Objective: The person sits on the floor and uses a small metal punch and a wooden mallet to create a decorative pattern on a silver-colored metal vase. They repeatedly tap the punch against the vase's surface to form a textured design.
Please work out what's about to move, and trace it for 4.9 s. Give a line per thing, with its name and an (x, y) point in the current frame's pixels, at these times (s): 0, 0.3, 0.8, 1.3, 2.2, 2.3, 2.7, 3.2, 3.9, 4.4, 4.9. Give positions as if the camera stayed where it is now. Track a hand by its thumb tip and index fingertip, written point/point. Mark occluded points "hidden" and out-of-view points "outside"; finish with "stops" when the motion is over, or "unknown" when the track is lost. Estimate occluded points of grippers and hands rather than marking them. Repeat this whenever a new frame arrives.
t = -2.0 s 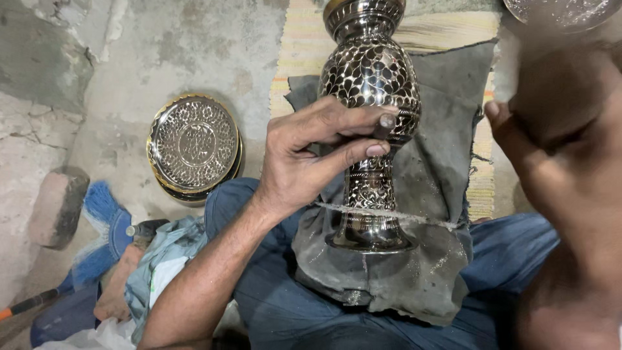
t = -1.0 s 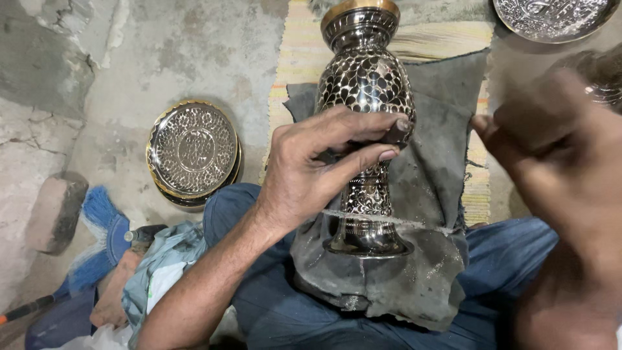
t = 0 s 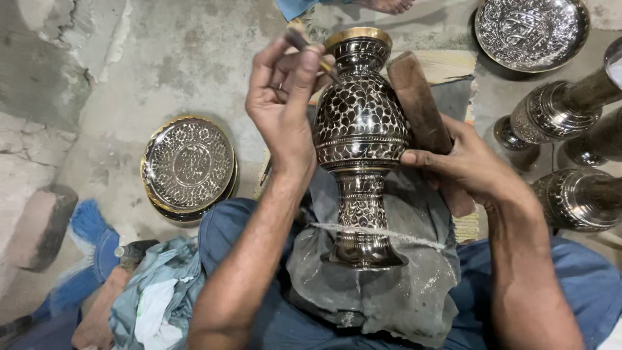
small metal punch: (311, 54) (409, 149) (413, 149) (414, 148) (411, 150) (409, 150) (409, 150) (408, 150) (406, 151) (416, 153) (425, 155)
wooden block mallet: (428, 126) (439, 114) (473, 121) (556, 116) (514, 126) (462, 136) (538, 109) (524, 114) (511, 122) (473, 135) (497, 127)
left hand: (308, 54)/(295, 30) (400, 176)/(399, 145) (410, 170)/(410, 140) (409, 170)/(412, 139) (405, 174)/(409, 140) (405, 172)/(408, 140) (405, 174)/(408, 139) (400, 175)/(404, 141) (398, 175)/(403, 142) (409, 171)/(418, 143) (414, 180)/(420, 149)
right hand: (405, 162)/(413, 123) (426, 157)/(445, 131) (479, 150)/(492, 108) (484, 138)/(501, 147) (465, 143)/(483, 131) (462, 153)/(482, 136) (469, 141)/(485, 137) (473, 150)/(486, 145) (469, 154)/(486, 130) (468, 137)/(488, 119) (463, 135)/(482, 119)

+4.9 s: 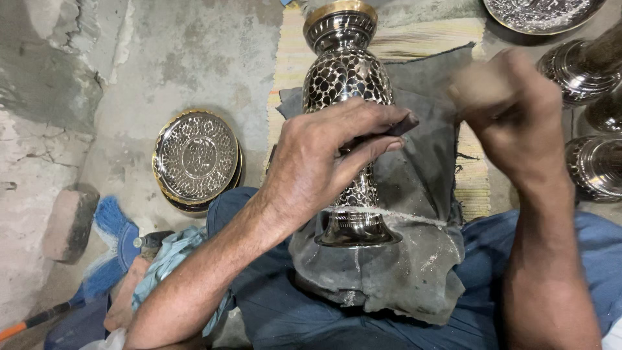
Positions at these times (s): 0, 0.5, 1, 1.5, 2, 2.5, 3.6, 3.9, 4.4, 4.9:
small metal punch: (401, 125) (359, 123) (362, 121) (362, 123) (361, 124) (358, 127) (356, 122) (377, 125) (386, 131) (342, 128)
wooden block mallet: (486, 92) (442, 106) (534, 87) (522, 66) (500, 91) (430, 122) (517, 85) (475, 97) (515, 79) (424, 106)
left hand: (393, 152)/(396, 120) (359, 148)/(354, 112) (361, 146)/(360, 109) (361, 147)/(358, 109) (360, 148)/(357, 112) (357, 150)/(351, 114) (354, 142)/(349, 113) (369, 151)/(369, 113) (371, 157)/(379, 124) (339, 152)/(333, 124)
right hand: (452, 104)/(470, 85) (465, 107)/(472, 86) (455, 115)/(474, 107) (461, 121)/(480, 107) (460, 132)/(477, 107) (458, 123)/(472, 105) (467, 104)/(483, 103) (452, 103)/(475, 94) (455, 98)/(460, 90) (446, 108)/(450, 84)

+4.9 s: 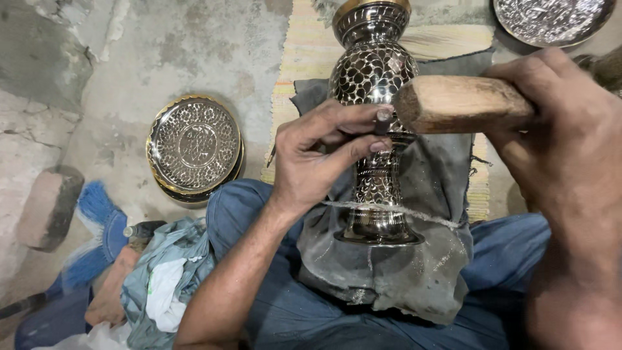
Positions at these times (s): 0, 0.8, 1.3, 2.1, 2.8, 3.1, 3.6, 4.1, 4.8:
small metal punch: (383, 122) (380, 125) (377, 127) (375, 128) (367, 121) (378, 127) (381, 127) (280, 44) (412, 5)
wooden block mallet: (466, 105) (519, 77) (455, 108) (510, 79) (510, 84) (468, 116) (466, 115) (443, 54) (451, 100)
left hand: (376, 147)/(375, 116) (373, 144)/(374, 110) (373, 147)/(374, 113) (368, 150)/(370, 115) (370, 142)/(367, 113) (375, 145)/(373, 117) (382, 144)/(382, 109) (271, 43)/(269, 22) (420, 29)/outside
right hand: (488, 109)/(499, 84) (480, 121)/(496, 81) (487, 119)/(505, 86) (496, 121)/(517, 109) (498, 135)/(534, 87) (514, 128)/(533, 100) (505, 134)/(516, 104) (406, 117)/(442, 62) (428, 124)/(432, 98)

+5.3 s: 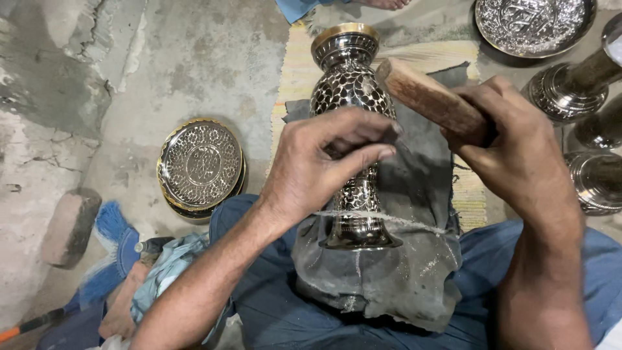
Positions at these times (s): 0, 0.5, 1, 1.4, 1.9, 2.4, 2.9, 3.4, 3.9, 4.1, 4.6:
wooden block mallet: (437, 103) (454, 100) (538, 91) (468, 115) (483, 109) (498, 87) (434, 125) (437, 116) (505, 85) (511, 81) (466, 106)
left hand: (386, 158)/(386, 131) (391, 152)/(390, 126) (391, 153)/(395, 122) (390, 153)/(391, 121) (391, 155)/(395, 122) (387, 158)/(389, 126) (388, 159)/(392, 125) (386, 158)/(385, 133) (388, 153)/(392, 123) stops
right hand: (446, 137)/(452, 89) (456, 127)/(469, 79) (470, 115)/(493, 106) (452, 134)/(471, 118) (453, 131)/(469, 123) (444, 132)/(464, 124) (455, 129)/(465, 119) (453, 127)/(467, 105) (458, 117)/(479, 116) (457, 118)/(480, 108) (450, 126)/(471, 113)

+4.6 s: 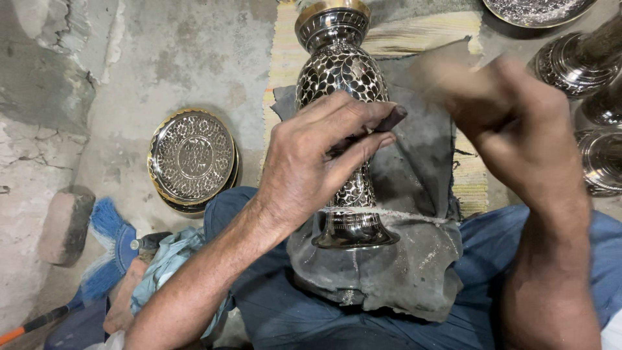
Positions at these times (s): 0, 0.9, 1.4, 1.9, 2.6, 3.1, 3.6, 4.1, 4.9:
small metal punch: (391, 119) (365, 124) (365, 125) (366, 127) (361, 132) (364, 127) (360, 128) (354, 118) (371, 132)
wooden block mallet: (466, 89) (444, 107) (528, 78) (436, 109) (430, 114) (447, 100) (505, 84) (521, 73) (442, 120)
left hand: (387, 144)/(383, 110) (361, 148)/(360, 110) (361, 151)/(360, 119) (362, 149)/(359, 122) (361, 152)/(358, 124) (358, 152)/(355, 121) (356, 154)/(355, 122) (353, 147)/(349, 115) (365, 154)/(367, 120)
right hand: (450, 112)/(472, 97) (446, 121)/(459, 85) (479, 98)/(506, 87) (455, 110)/(471, 100) (442, 122)/(455, 102) (444, 120)/(469, 95) (447, 117)/(464, 112) (466, 105)/(479, 107) (442, 116)/(461, 95)

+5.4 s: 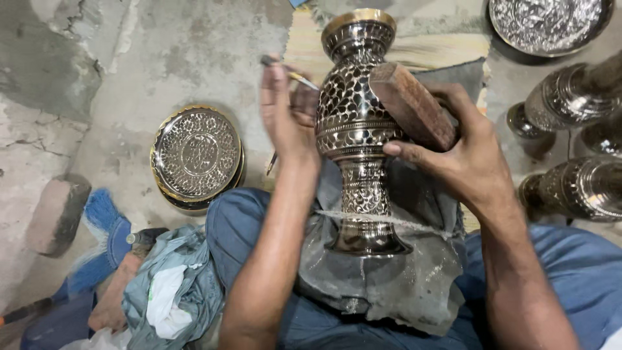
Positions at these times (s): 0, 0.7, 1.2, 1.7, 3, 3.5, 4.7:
small metal punch: (289, 73) (399, 128) (410, 130) stops
wooden block mallet: (416, 109) (446, 107) (485, 97) (469, 122) (542, 89) (471, 123) (532, 98)
left hand: (273, 66)/(272, 54) (390, 151)/(387, 124) (403, 155)/(404, 123) (402, 153)/(403, 119) (396, 155)/(399, 124) stops
right hand: (390, 153)/(417, 97) (436, 153)/(459, 111) (513, 117)/(527, 88) (482, 122)/(513, 113) (475, 131)/(497, 121) (469, 143)/(487, 126) (471, 124)/(483, 115)

